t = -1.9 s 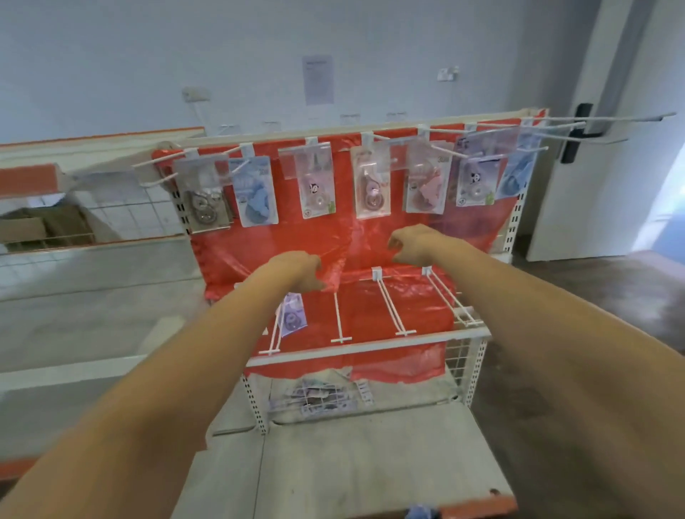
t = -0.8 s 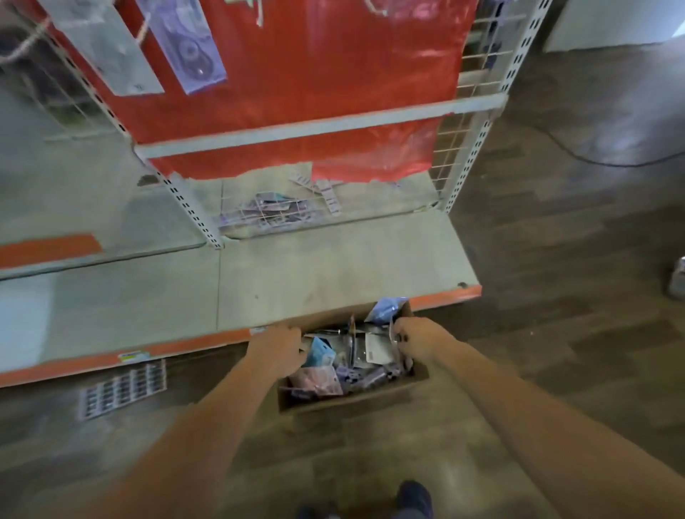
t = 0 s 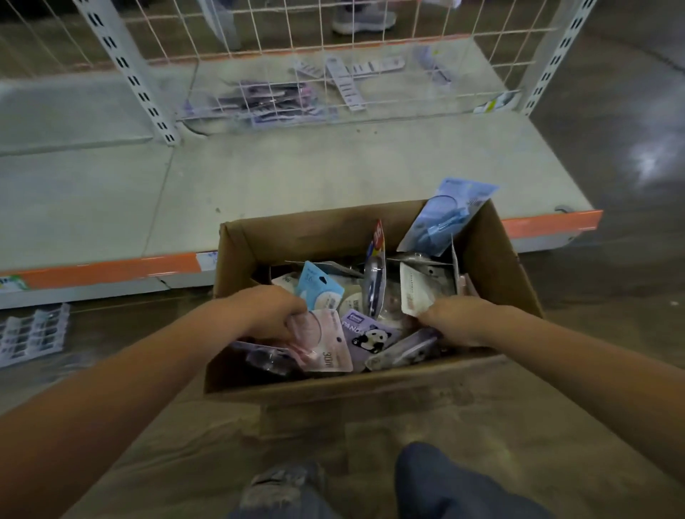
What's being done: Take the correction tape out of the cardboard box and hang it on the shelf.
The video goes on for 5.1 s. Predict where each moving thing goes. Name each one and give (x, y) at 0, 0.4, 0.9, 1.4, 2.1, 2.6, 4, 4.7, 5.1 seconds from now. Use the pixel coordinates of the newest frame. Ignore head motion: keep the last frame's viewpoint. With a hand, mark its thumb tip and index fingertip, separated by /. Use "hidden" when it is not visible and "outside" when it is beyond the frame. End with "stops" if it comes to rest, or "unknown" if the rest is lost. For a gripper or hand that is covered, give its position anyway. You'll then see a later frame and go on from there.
pink 30m correction tape pack: (319, 340) (330, 329) (315, 301) (319, 289) hidden hidden hidden hidden hidden
purple panda correction tape pack: (405, 350) (406, 337) (394, 322) (397, 307) hidden hidden hidden hidden hidden
left hand: (302, 336)/(305, 320) (308, 328)/(305, 326) (308, 299)/(317, 289) (319, 298)/(321, 293) unknown
right hand: (434, 335)/(421, 326) (414, 315)/(429, 310) (392, 290)/(395, 297) (408, 287)/(403, 284) outside unknown

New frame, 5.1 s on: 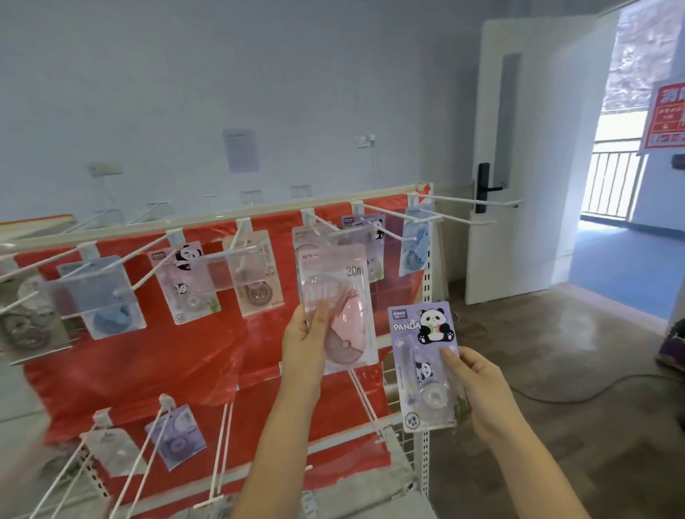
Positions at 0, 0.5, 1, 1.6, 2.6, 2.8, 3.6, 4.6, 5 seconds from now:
pink 30m correction tape pack: (338, 308) (355, 308) (356, 310) (356, 302) (330, 278) (324, 268) (319, 265) stops
purple panda correction tape pack: (427, 366) (430, 339) (425, 325) (419, 326) (426, 330) (432, 332) (421, 283) (376, 251) (370, 252)
left hand: (327, 301)/(336, 303) (343, 301)/(351, 304) (346, 306)/(347, 307) (344, 297)/(347, 296) (321, 271)/(324, 281) (322, 257)/(314, 269) (328, 334)/(314, 342) (338, 337)/(323, 339) (315, 393)/(300, 388)
right hand: (440, 346)/(428, 359) (437, 320)/(426, 330) (427, 311)/(417, 315) (421, 310)/(411, 312) (435, 311)/(417, 326) (436, 311)/(421, 325) (432, 266)/(427, 284) (388, 255)/(388, 268) (393, 387)/(390, 385)

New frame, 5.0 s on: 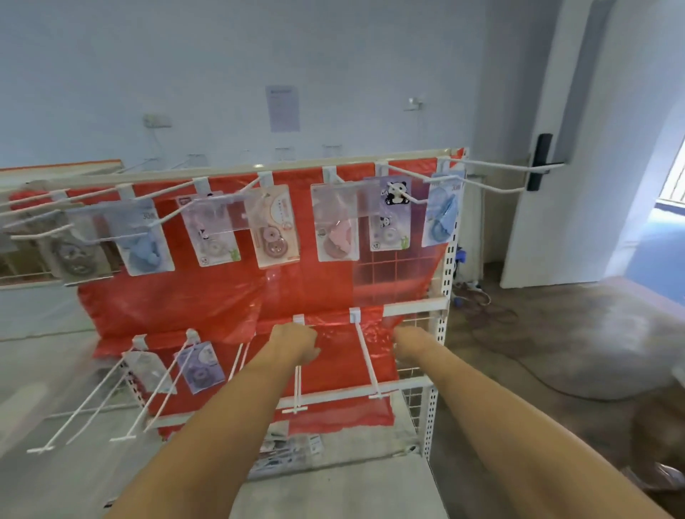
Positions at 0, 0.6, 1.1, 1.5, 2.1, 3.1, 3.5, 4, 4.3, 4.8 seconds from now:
left hand: (317, 345)/(306, 339) (269, 390)/(257, 350) outside outside outside outside outside outside outside outside
right hand: (395, 351)/(394, 350) (335, 391)/(340, 350) outside outside outside outside outside outside outside outside

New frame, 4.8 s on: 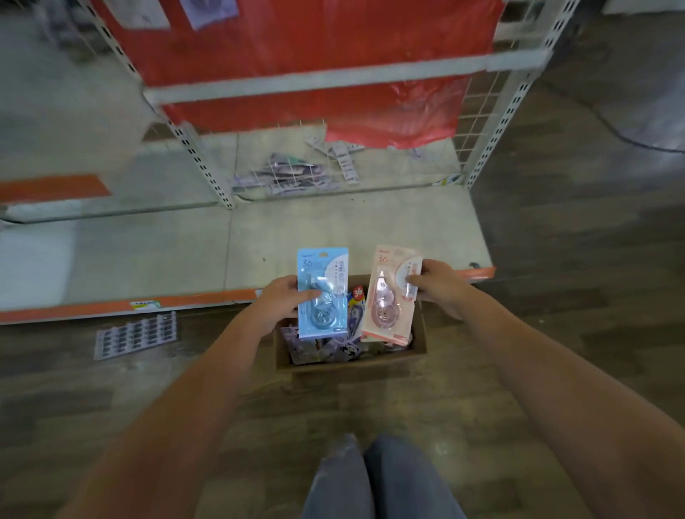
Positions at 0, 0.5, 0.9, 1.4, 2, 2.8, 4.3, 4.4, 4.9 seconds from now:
light blue correction tape pack: (322, 292) (239, 297) hidden hidden hidden hidden hidden hidden hidden
peach correction tape pack: (392, 295) (415, 234) outside hidden outside outside hidden hidden outside
left hand: (322, 295)/(319, 286) (262, 256)/(261, 262) unknown
right hand: (408, 282)/(400, 274) (457, 177)/(434, 157) unknown

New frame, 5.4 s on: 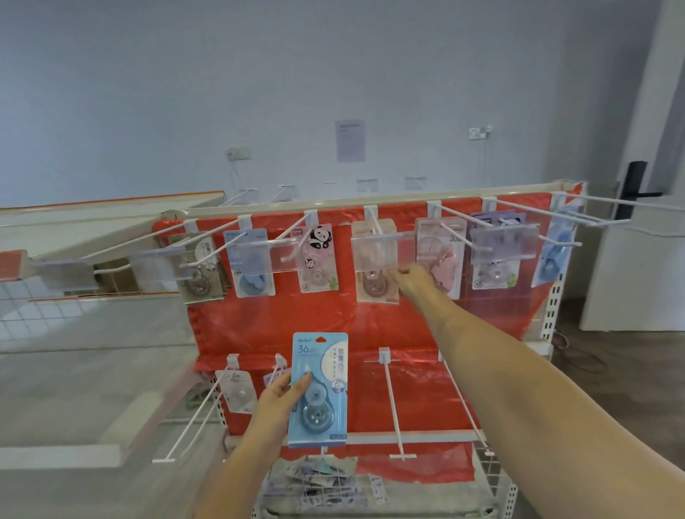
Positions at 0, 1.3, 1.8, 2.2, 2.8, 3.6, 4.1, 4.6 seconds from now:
light blue correction tape pack: (319, 388) (323, 488) outside (334, 517) (344, 489) (343, 461) (344, 410) (344, 371)
left hand: (312, 377)/(318, 373) outside outside outside (322, 493)/(326, 485) (323, 463)/(327, 463) unknown
right hand: (387, 268)/(394, 279) outside/(442, 464) outside outside outside outside outside outside/(392, 512)

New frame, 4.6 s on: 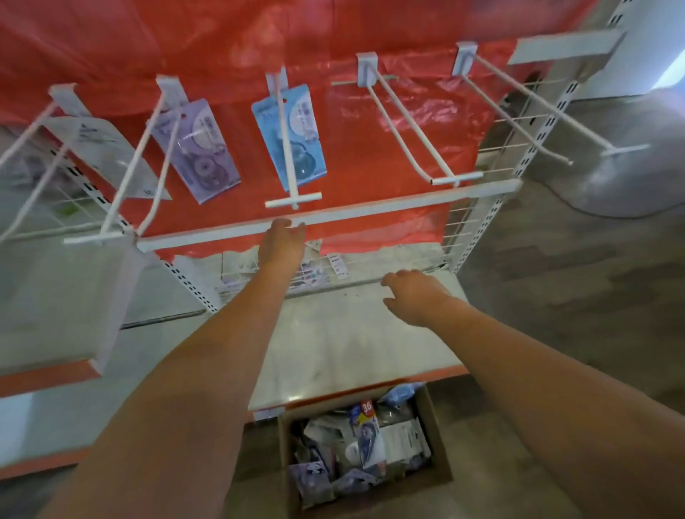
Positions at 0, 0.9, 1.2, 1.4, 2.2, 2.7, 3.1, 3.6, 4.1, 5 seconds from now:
light blue correction tape pack: hidden hidden (337, 436) (335, 432) (338, 431) (343, 422) (337, 415) (327, 445) outside hidden
white and blue correction tape pack with red 36 label: (367, 433) (367, 433) (367, 433) (367, 433) (370, 434) (374, 431) (377, 425) (389, 437) outside hidden
left hand: (300, 222)/(290, 223) (328, 452)/(320, 437) (322, 444)/(323, 425) (323, 436)/(328, 421) (341, 418)/(333, 419) (346, 427)/(338, 406) (338, 420)/(336, 410) (327, 446)/(326, 436) outside unknown
right hand: (385, 294)/(384, 277) (406, 442)/(405, 429) (395, 445)/(385, 431) (389, 433)/(386, 430) (366, 436)/(366, 431) (370, 436)/(369, 425) (372, 429)/(370, 417) (384, 440)/(377, 430) outside unknown

